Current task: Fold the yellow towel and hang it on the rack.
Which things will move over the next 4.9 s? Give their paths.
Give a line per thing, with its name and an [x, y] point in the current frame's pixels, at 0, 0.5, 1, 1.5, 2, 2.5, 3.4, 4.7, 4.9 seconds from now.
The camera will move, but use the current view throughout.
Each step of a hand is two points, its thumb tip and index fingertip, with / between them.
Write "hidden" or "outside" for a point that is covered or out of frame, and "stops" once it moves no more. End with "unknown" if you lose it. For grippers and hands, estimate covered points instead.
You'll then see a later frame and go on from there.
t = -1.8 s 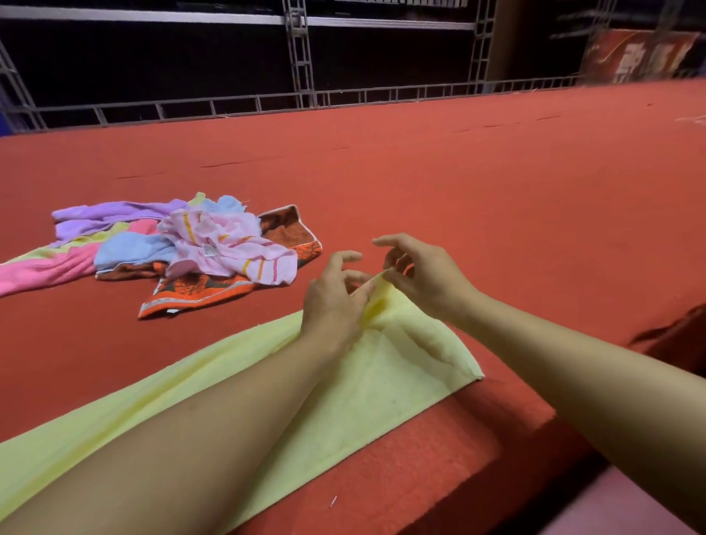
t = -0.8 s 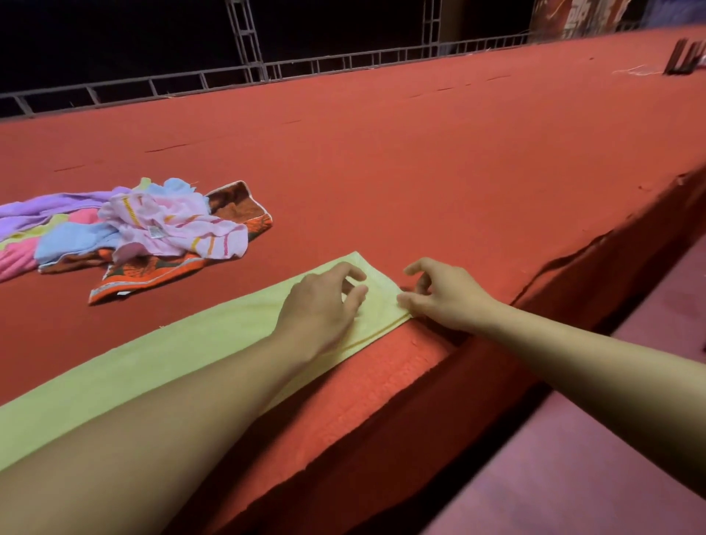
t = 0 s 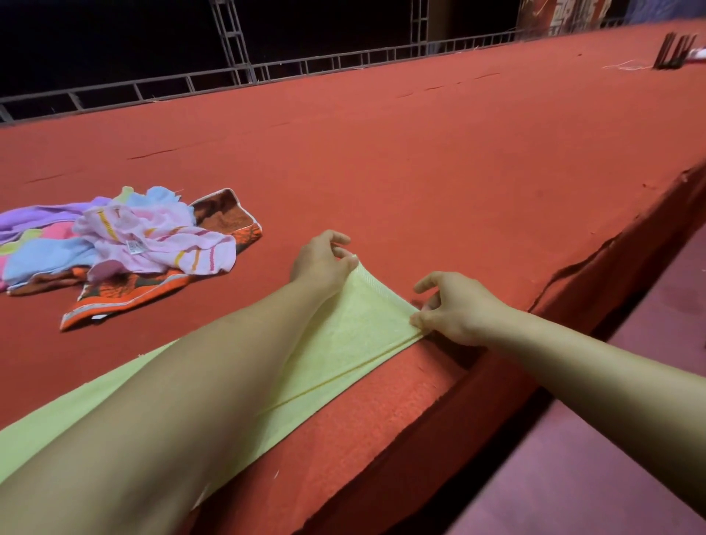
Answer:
yellow towel: [204, 386] [114, 414] [71, 472] [90, 468] [73, 504] [70, 491] [33, 528] outside outside
left hand: [355, 256]/[350, 243] [313, 294]/[314, 273] outside/[20, 525] outside/[19, 513] outside outside outside [212, 490]/[223, 473] [151, 473]/[173, 446]
right hand: [409, 318]/[412, 290] [368, 319]/[366, 291] [171, 448]/[156, 421] [182, 440]/[161, 427] [167, 498]/[137, 476] outside [234, 429]/[196, 416] [306, 392]/[287, 375] [261, 390]/[247, 368]

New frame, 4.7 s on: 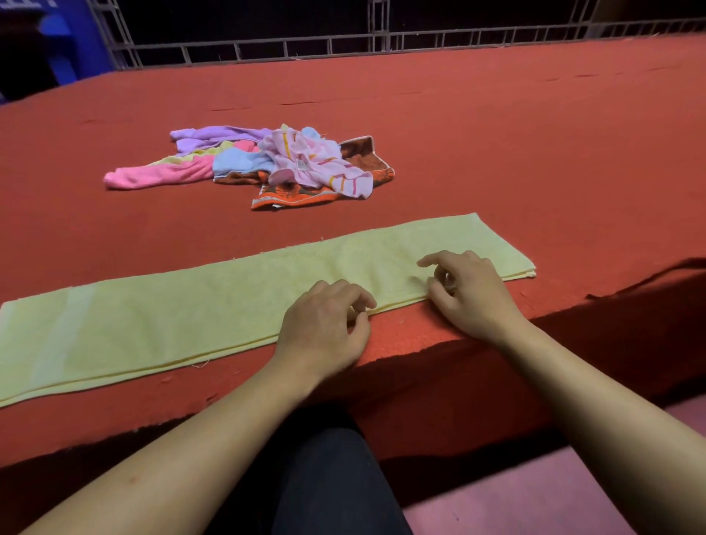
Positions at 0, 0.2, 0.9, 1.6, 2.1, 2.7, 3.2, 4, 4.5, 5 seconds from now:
yellow towel: [270, 296] [272, 291] [272, 291] [272, 291] [272, 291] [246, 295] [211, 293] [221, 316] [257, 308] [292, 312]
left hand: [363, 311]/[372, 304] [334, 285]/[348, 275] [220, 279]/[215, 251] [79, 325]/[82, 294] [39, 292]/[49, 273] [18, 301]/[13, 290] outside outside [134, 288]/[153, 288] [399, 225]/[400, 213]
right hand: [430, 280]/[418, 265] [404, 264]/[392, 251] [260, 272]/[267, 243] [117, 314]/[127, 279] [107, 318]/[127, 295] [131, 277]/[129, 264] [105, 278]/[85, 238] [98, 368]/[74, 331] [261, 284]/[245, 246] [471, 213]/[459, 192]

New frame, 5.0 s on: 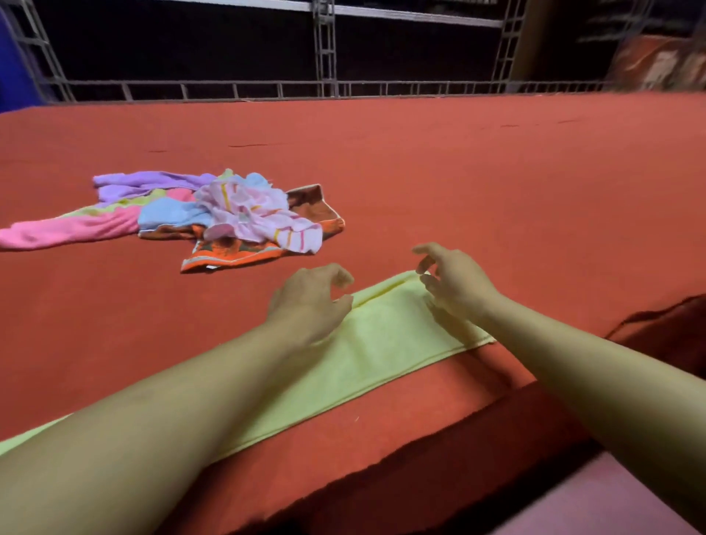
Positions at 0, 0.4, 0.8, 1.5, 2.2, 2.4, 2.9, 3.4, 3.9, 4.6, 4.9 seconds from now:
yellow towel: [226, 403] [258, 392] [257, 386] [243, 389] [188, 417] [201, 411] [200, 414] [196, 425] [205, 421] [224, 416] [224, 416]
left hand: [349, 293]/[350, 278] [369, 293]/[366, 277] [378, 281]/[380, 267] [418, 362]/[423, 344] [250, 401]/[255, 384] [169, 420]/[172, 398] [127, 410]/[136, 391] [131, 486]/[139, 465] [12, 532]/[23, 510] outside outside
right hand: [426, 272]/[411, 250] [417, 267]/[405, 254] [445, 263]/[435, 242] [498, 329]/[475, 307] [326, 362]/[303, 338] [271, 377]/[253, 358] [277, 351]/[248, 336] [265, 399]/[240, 390] [114, 461]/[99, 449] outside outside

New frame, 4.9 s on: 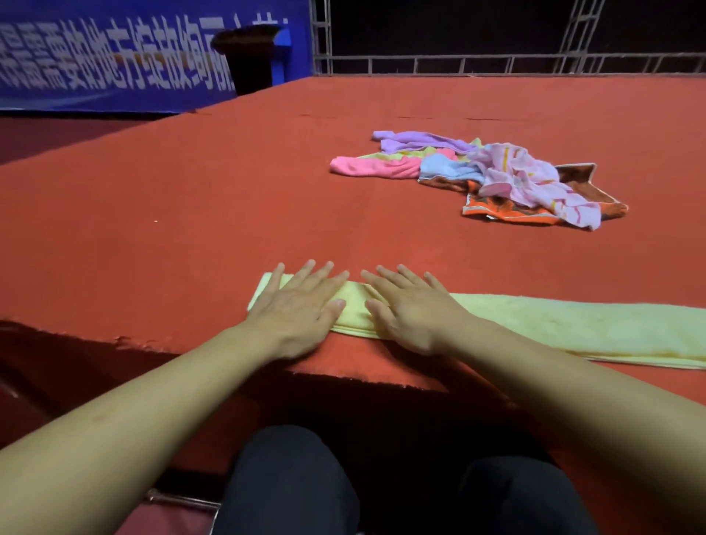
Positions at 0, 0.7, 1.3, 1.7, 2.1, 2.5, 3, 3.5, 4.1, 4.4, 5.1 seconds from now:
yellow towel: [546, 328] [517, 319] [497, 317] [488, 319] [505, 322] [530, 321] [530, 321] [552, 322] [597, 324] [582, 321] [585, 299]
left hand: [340, 299]/[346, 268] [271, 301]/[261, 285] [243, 277]/[223, 260] [229, 296]/[210, 277] [226, 295]/[201, 275] [353, 276]/[354, 256] [696, 323]/outside outside outside outside [537, 244]/[514, 192]
right hand: [369, 301]/[363, 270] [271, 273]/[269, 258] [253, 257]/[244, 235] [236, 279]/[236, 257] [261, 270]/[236, 240] [388, 274]/[375, 244] outside outside outside outside [508, 204]/[496, 186]

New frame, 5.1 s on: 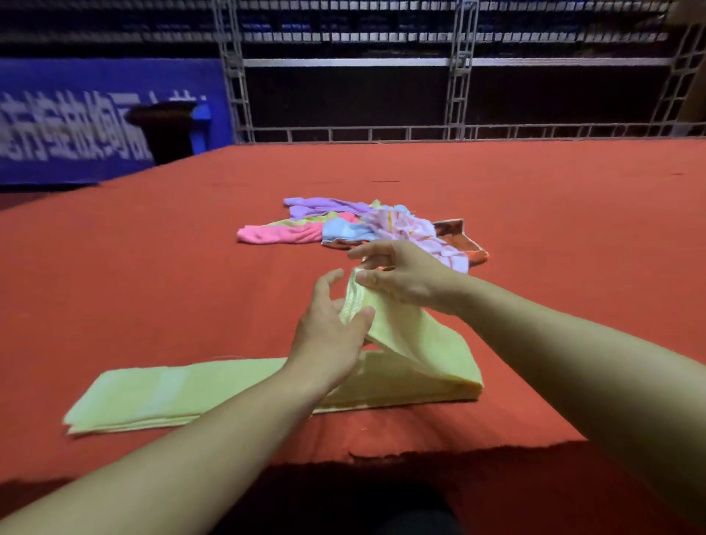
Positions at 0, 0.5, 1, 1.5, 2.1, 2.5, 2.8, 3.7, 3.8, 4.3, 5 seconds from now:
yellow towel: [403, 359] [198, 390] [194, 388] [215, 392] [215, 392] [215, 392] [215, 392] [228, 386] [229, 384] [86, 324] hidden
left hand: [379, 309]/[356, 268] [125, 365]/[98, 330] [85, 383]/[73, 367] [134, 399]/[147, 358] [292, 364]/[300, 326] [316, 380]/[320, 341] [314, 376]/[320, 344] [354, 345]/[357, 333] [350, 340]/[353, 330] [124, 184]/[115, 161] unknown
right hand: [359, 275]/[350, 259] [132, 332]/[129, 314] [111, 364]/[110, 348] [146, 390]/[159, 358] [304, 360]/[307, 327] [325, 372]/[328, 339] [330, 359]/[328, 337] [372, 352]/[365, 334] [362, 344]/[357, 327] [149, 193]/[154, 153] unknown

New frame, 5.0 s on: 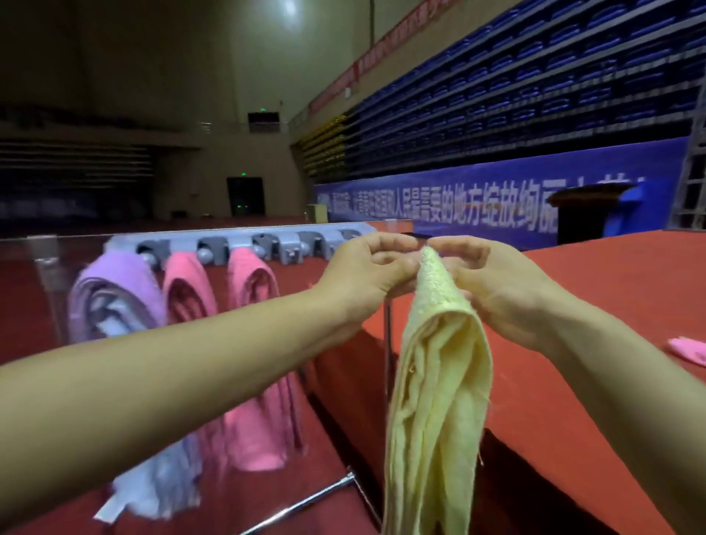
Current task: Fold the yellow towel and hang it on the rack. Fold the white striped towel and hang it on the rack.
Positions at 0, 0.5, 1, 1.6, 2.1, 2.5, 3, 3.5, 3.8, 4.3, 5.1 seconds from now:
yellow towel: [436, 403] [350, 352] [303, 299] [313, 332] [316, 344] hidden hidden hidden hidden hidden hidden
left hand: [419, 263]/[414, 250] [335, 247]/[332, 234] [286, 232]/[287, 221] [291, 262]/[294, 250] [394, 226]/[396, 212] [660, 328]/[674, 311] outside outside outside outside outside
right hand: [434, 274]/[427, 253] [347, 252]/[347, 236] [300, 230]/[300, 218] [309, 245]/[302, 227] [407, 224]/[402, 208] outside outside outside outside outside outside

